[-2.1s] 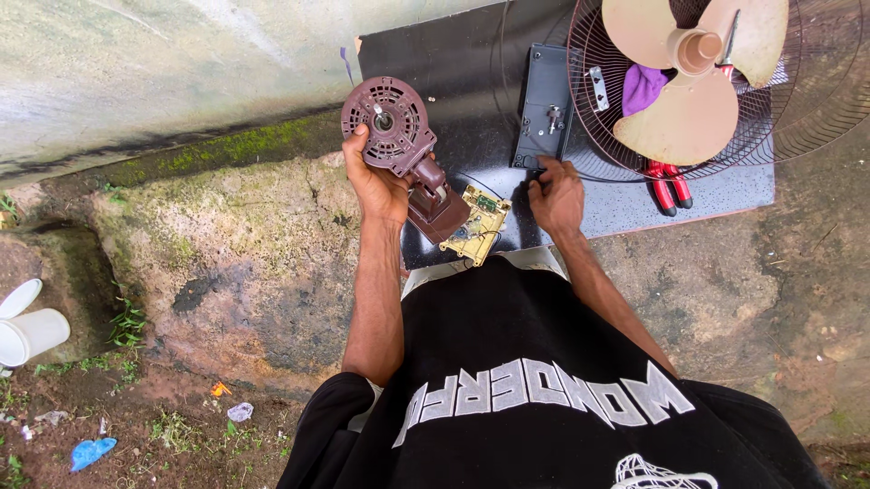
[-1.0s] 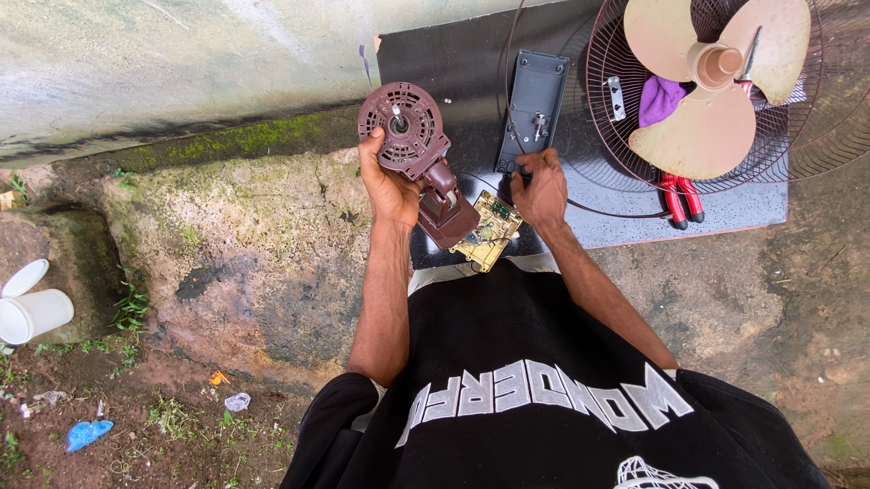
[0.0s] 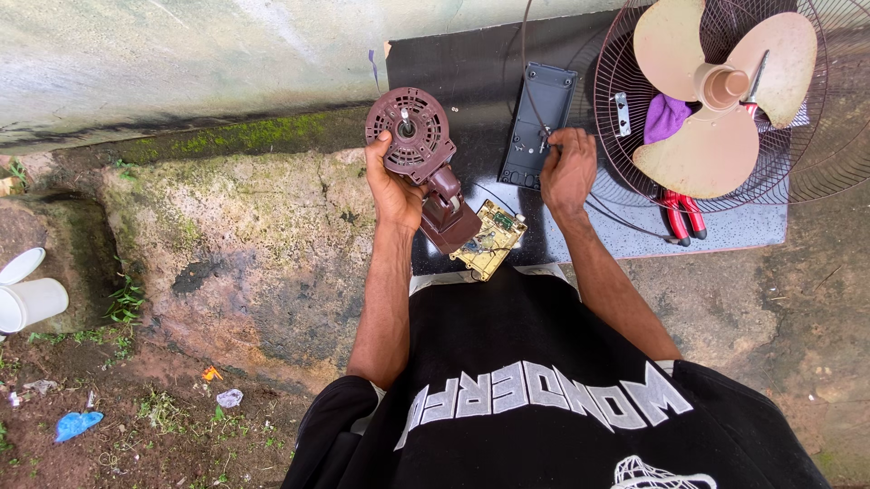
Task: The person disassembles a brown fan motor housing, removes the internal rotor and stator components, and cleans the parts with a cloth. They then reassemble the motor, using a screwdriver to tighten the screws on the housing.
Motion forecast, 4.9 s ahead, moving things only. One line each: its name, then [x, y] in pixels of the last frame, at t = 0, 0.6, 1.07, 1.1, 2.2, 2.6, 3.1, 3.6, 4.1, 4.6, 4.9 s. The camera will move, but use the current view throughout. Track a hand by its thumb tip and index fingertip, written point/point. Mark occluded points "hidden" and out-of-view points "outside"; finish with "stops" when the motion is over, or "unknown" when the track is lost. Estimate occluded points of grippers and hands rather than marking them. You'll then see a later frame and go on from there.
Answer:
thin dark fan guard rim ring: [529, 103] [496, 98] [478, 110] [476, 110] [477, 119] stops
right hand: [560, 147]/[553, 138] [512, 143]/[512, 126] [484, 159]/[480, 148] [481, 160]/[479, 149] [551, 147]/[549, 132] [541, 177]/[542, 168] [535, 177]/[539, 170] [532, 171]/[536, 167] [544, 169]/[545, 162] [550, 168]/[550, 167] [552, 168]/[554, 159]

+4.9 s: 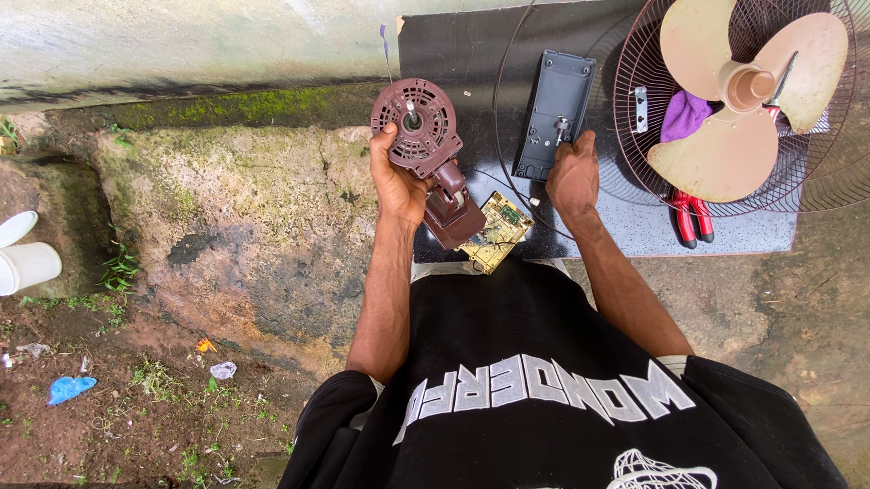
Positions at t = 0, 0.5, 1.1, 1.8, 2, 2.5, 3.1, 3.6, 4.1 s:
brown fan motor housing with wired circuit board: [417, 136] [416, 136] [421, 137] [421, 138] [423, 139] [431, 145] [428, 152] [436, 154] [445, 156]
small metal screw: hidden hidden hidden hidden hidden hidden [473, 166] [455, 173] [457, 178]
left hand: [387, 131]/[410, 118] [387, 132]/[410, 119] [391, 133]/[410, 120] [393, 134]/[414, 121] [394, 135]/[416, 121] [400, 140]/[422, 124] [397, 150]/[421, 134] [411, 154]/[406, 128] [422, 160]/[402, 131]
right hand: [562, 166]/[565, 157] [562, 167]/[564, 162] [566, 168]/[565, 161] [551, 151]/[553, 141] [545, 146]/[546, 136] [561, 130]/[562, 127] [469, 164]/[469, 156] [457, 177]/[456, 171] [459, 180]/[460, 177]

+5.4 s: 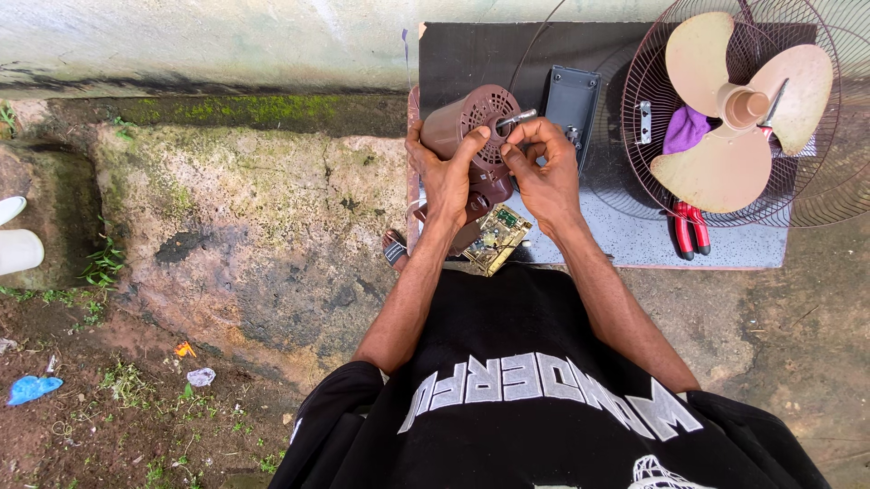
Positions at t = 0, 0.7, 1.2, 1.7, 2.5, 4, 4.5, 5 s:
brown fan motor housing with wired circuit board: [473, 139] [472, 138] [470, 138] [470, 137] [476, 140] [506, 130] [532, 130] [476, 113]
left hand: [484, 135]/[419, 123] [460, 134]/[422, 123] [450, 133]/[425, 120] [448, 134]/[430, 121] [467, 139]/[425, 121] [547, 172]/[471, 98] [563, 171]/[525, 109] [509, 141]/[421, 81]
right hand: [500, 151]/[507, 147] [492, 163]/[495, 153] [487, 159]/[489, 154] [495, 157]/[498, 144] [496, 163]/[499, 153] [545, 150]/[518, 138] [543, 145]/[522, 131] [533, 165]/[519, 147]

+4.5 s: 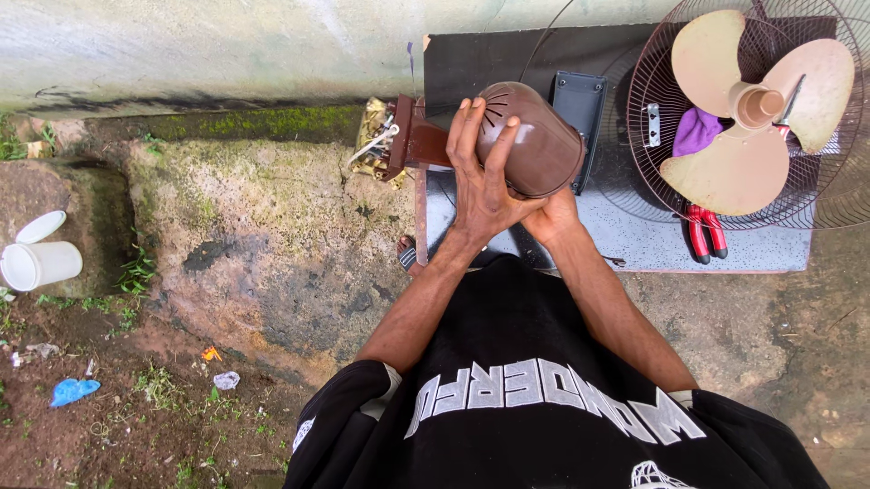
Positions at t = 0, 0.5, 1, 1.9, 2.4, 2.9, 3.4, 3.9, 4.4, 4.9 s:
brown fan motor housing with wired circuit board: [523, 140] [468, 125] [423, 120] [479, 124] [477, 120] [502, 134] [483, 146] stops
left hand: [558, 179]/[512, 121] [503, 151]/[413, 97] [461, 144]/[353, 94] [448, 117]/[456, 97] [450, 110]/[470, 103] [443, 113]/[469, 103] [439, 112]/[484, 109] [437, 125]/[481, 118] [435, 127]/[475, 120] [422, 131]/[437, 121]
right hand: [542, 152]/[522, 139] [532, 172]/[518, 155] [560, 170]/[566, 173] [556, 152]/[526, 141] [489, 178]/[508, 131] [471, 171]/[537, 76] [457, 184]/[508, 97] [455, 195]/[504, 104] [453, 196]/[499, 103] [466, 193]/[499, 98]

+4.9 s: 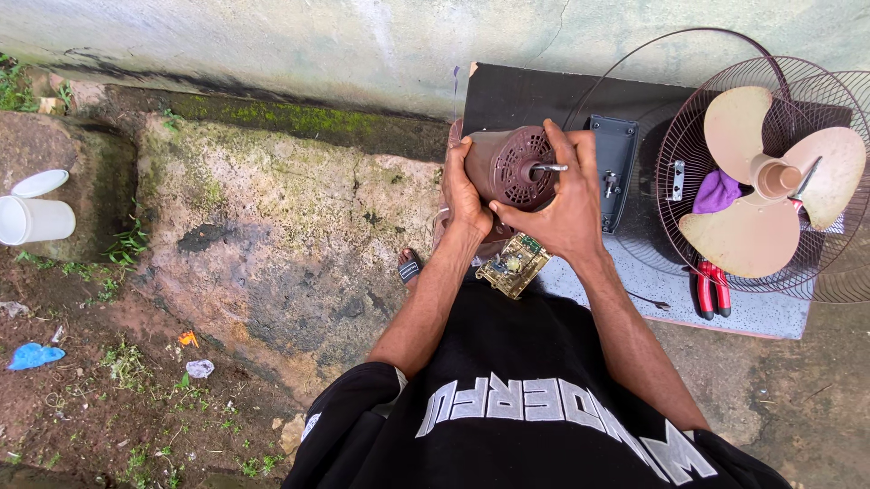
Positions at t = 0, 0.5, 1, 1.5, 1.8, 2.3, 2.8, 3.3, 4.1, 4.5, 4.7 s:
brown fan motor housing with wired circuit board: [515, 168] [511, 168] [500, 175] [496, 174] [507, 163] [510, 163] stops
left hand: [463, 142]/[475, 135] [462, 142]/[468, 143] [461, 137]/[501, 138] [464, 143]/[502, 139] [458, 139]/[501, 142] [497, 157]/[488, 140] [484, 145]/[508, 148] [491, 147]/[493, 147] [497, 151]/[488, 142] [492, 153]/[481, 144] [491, 153]/[479, 143]
right hand: [499, 206]/[550, 122] [493, 207]/[539, 118] [468, 219]/[513, 124] [466, 209]/[515, 127] [476, 192]/[536, 113] [480, 196]/[534, 113] [507, 172]/[532, 120] [520, 143]/[523, 134] [525, 153]/[526, 148] stops

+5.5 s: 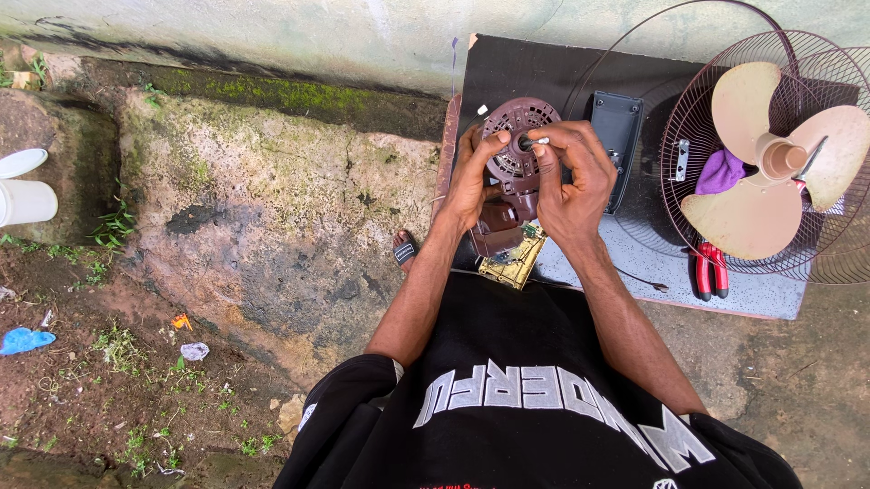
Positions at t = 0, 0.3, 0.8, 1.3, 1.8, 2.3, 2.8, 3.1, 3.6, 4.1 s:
brown fan motor housing with wired circuit board: [519, 149] [518, 149] [518, 150] [515, 149] [512, 148] [518, 148] [508, 147] stops
left hand: [499, 141]/[476, 128] [497, 140]/[475, 130] [498, 141]/[475, 130] [477, 125]/[444, 99] [531, 151]/[522, 128] [523, 144]/[527, 131] [511, 138]/[514, 130] stops
right hand: [536, 142]/[531, 135] [536, 140]/[532, 132] [532, 143]/[529, 134] [535, 141]/[530, 132] [525, 138]/[523, 129] [519, 141]/[522, 128] [613, 150]/[621, 138] [606, 180]/[603, 172] [593, 187]/[592, 187] [563, 154]/[563, 146]

